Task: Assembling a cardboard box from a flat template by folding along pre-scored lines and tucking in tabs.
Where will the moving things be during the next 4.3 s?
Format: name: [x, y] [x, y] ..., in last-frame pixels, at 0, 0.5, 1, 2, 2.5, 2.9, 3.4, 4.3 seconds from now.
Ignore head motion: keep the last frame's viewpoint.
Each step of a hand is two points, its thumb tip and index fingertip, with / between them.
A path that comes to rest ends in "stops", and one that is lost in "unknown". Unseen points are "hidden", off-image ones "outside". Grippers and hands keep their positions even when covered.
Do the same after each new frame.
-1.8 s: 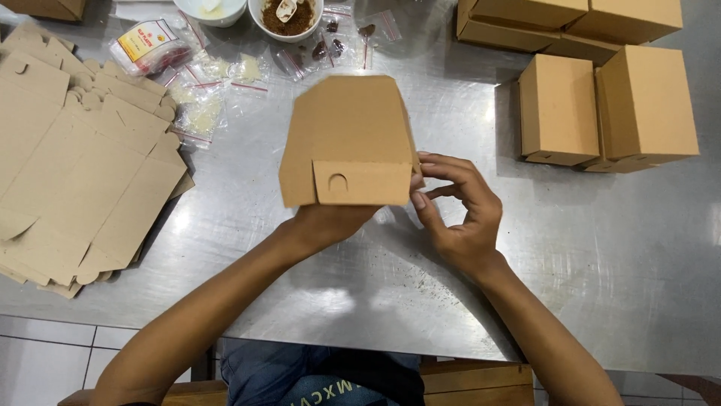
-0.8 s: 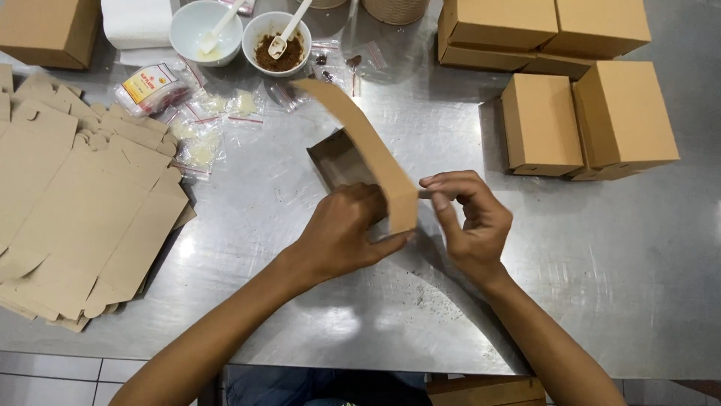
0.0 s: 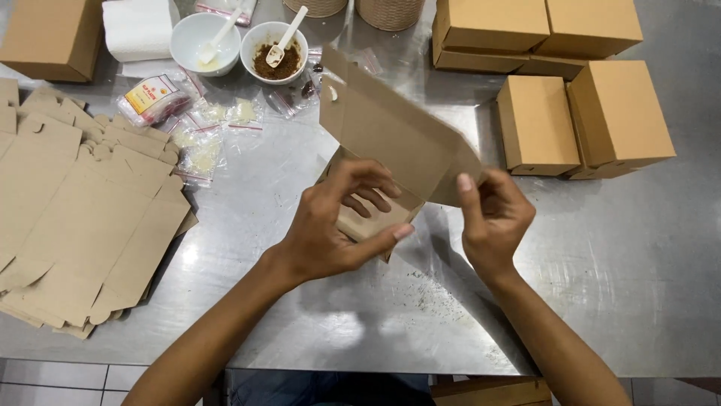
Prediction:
brown cardboard box: [385, 169] [357, 169] [354, 158] [354, 170] [353, 170] [354, 167] [346, 175] [363, 158]
left hand: [406, 230]/[391, 170] [400, 217]/[392, 187] [395, 193]/[390, 172] [404, 209]/[406, 188] [407, 210]/[409, 191] [402, 206]/[405, 187] [406, 211]/[410, 190] [403, 212]/[389, 190]
right hand: [467, 178]/[464, 177] [431, 191]/[429, 182] [445, 188]/[446, 185] [420, 201]/[427, 200] [414, 205]/[421, 203] [413, 206]/[413, 201] [409, 210]/[429, 190] [401, 212]/[426, 182]

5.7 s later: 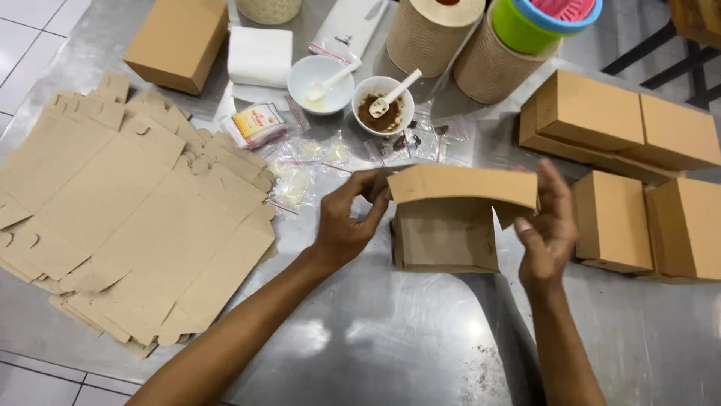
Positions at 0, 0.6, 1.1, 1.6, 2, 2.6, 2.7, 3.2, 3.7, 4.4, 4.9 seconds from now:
brown cardboard box: [451, 214] [483, 214] [477, 216] [488, 211] [493, 217] [496, 218] [496, 215] [496, 221] [498, 217] [448, 213] [433, 224]
left hand: [388, 190]/[389, 177] [408, 185]/[414, 171] [403, 192]/[413, 186] [416, 197]/[423, 193] [433, 207]/[434, 202] [442, 213]/[444, 203] [443, 215]/[444, 205] [440, 211]/[449, 201] [446, 219]/[451, 198] [393, 179]/[398, 165] [379, 187]/[382, 182]
right hand: [519, 225]/[546, 160] [469, 213]/[451, 213] [448, 230]/[444, 224] [451, 214]/[454, 213] [440, 219]/[446, 217] [445, 219]/[452, 209] [445, 219]/[454, 206] [441, 224]/[450, 216] [459, 222]/[448, 216] [394, 286]/[381, 268] [494, 234]/[497, 213]

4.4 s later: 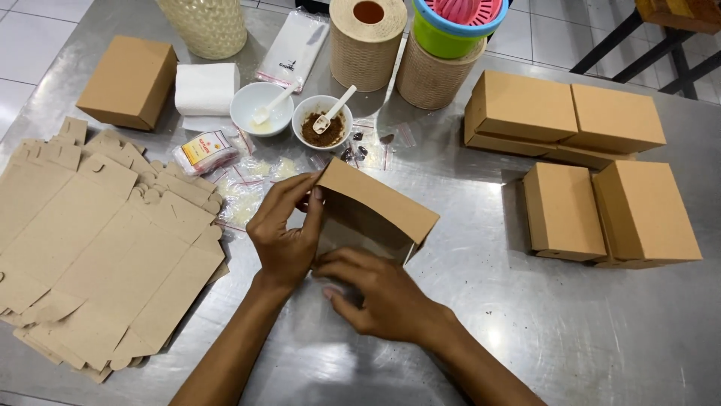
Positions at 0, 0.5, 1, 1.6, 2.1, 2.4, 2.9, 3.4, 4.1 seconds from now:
brown cardboard box: [370, 217] [362, 229] [363, 232] [388, 243] [390, 251] [384, 256] [385, 257] [382, 262] [391, 261]
clear sachet of dark sauce: [323, 161] [323, 161] [323, 161] [323, 161] [323, 161] [323, 161] [341, 176] [378, 192] [394, 251]
left hand: [313, 189]/[315, 175] [306, 198]/[305, 192] [316, 192]/[311, 191] [371, 225]/[352, 186] [385, 233]/[369, 198] [340, 185]/[339, 179] [328, 176]/[331, 175] [362, 192]/[362, 190] [395, 262]/[407, 230]
right hand: [323, 291]/[310, 275] [398, 231]/[396, 211] [393, 232]/[390, 185] [436, 183]/[430, 205] [442, 185]/[417, 190] [438, 185]/[415, 192] stops

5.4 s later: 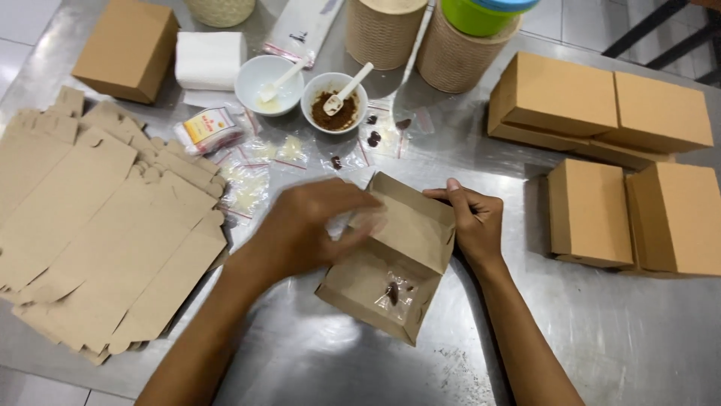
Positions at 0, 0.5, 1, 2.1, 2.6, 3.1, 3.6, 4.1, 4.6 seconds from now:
clear sachet of pale filling: [244, 184] [244, 184] [245, 185] [354, 237] [367, 257] [372, 265] [366, 269] [359, 274] [359, 274]
left hand: [373, 222]/[381, 208] [233, 177]/[237, 153] [235, 192]/[245, 169] [365, 224]/[359, 220] [375, 234]/[378, 231] [371, 253]/[398, 246] [381, 271]/[379, 280] [372, 272]/[398, 268] [357, 201]/[365, 179]
right hand: [449, 182]/[426, 191] [451, 180]/[428, 186] [452, 178]/[429, 186] [449, 179]/[427, 190] [449, 180]/[426, 189] [448, 180]/[427, 189] [448, 180]/[428, 189] [448, 179]/[425, 187] [448, 181]/[433, 177]

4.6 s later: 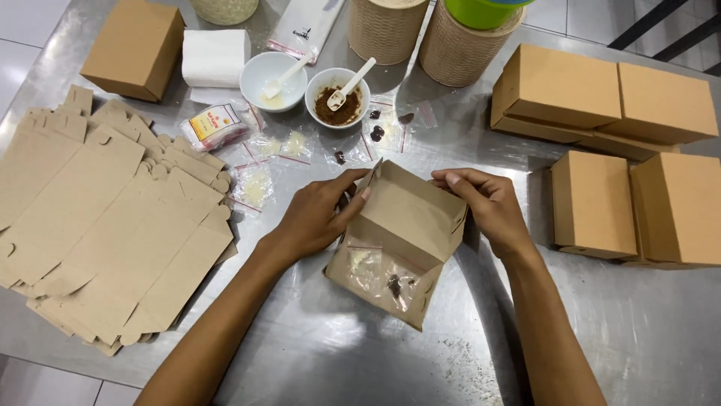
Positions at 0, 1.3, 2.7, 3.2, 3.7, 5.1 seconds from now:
brown cardboard box: [397, 240] [428, 167] [410, 172] [394, 182] stops
left hand: [361, 195]/[368, 174] [412, 253]/[361, 154] [409, 244]/[379, 155] [407, 241]/[382, 164] [407, 237]/[382, 162] [403, 233]/[376, 155]
right hand: [451, 174]/[436, 171] [503, 148]/[500, 127] [426, 200]/[447, 137] [406, 221]/[407, 166] [415, 216]/[409, 170] [408, 214]/[403, 171]

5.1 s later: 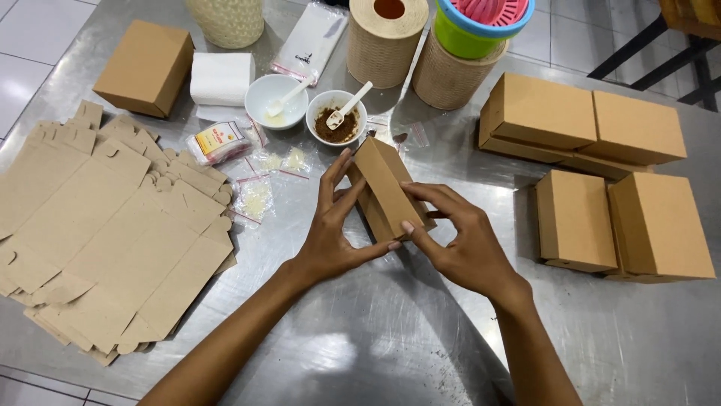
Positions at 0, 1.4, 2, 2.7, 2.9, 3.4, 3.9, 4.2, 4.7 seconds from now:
brown cardboard box: [389, 192] [399, 209] [418, 200] [596, 193] [602, 198] [604, 209] stops
flat cardboard box template: [136, 259] [136, 259] [136, 259] [136, 259] [136, 259] [136, 259] [136, 259] [120, 261] [150, 280]
left hand: [399, 244]/[374, 171] [390, 231]/[389, 188] [373, 214]/[372, 162] [392, 231]/[387, 180] [393, 233]/[388, 184] [344, 221]/[330, 173] [178, 351]/[140, 306] [133, 344]/[130, 324] outside/[111, 394]
right hand: [403, 226]/[400, 185] [393, 254]/[405, 178] [411, 242]/[435, 174] [572, 203]/[631, 191] [570, 204]/[647, 173] [561, 196]/[630, 154] [277, 293]/[279, 259] [213, 295]/[210, 271] [272, 260]/[247, 269]

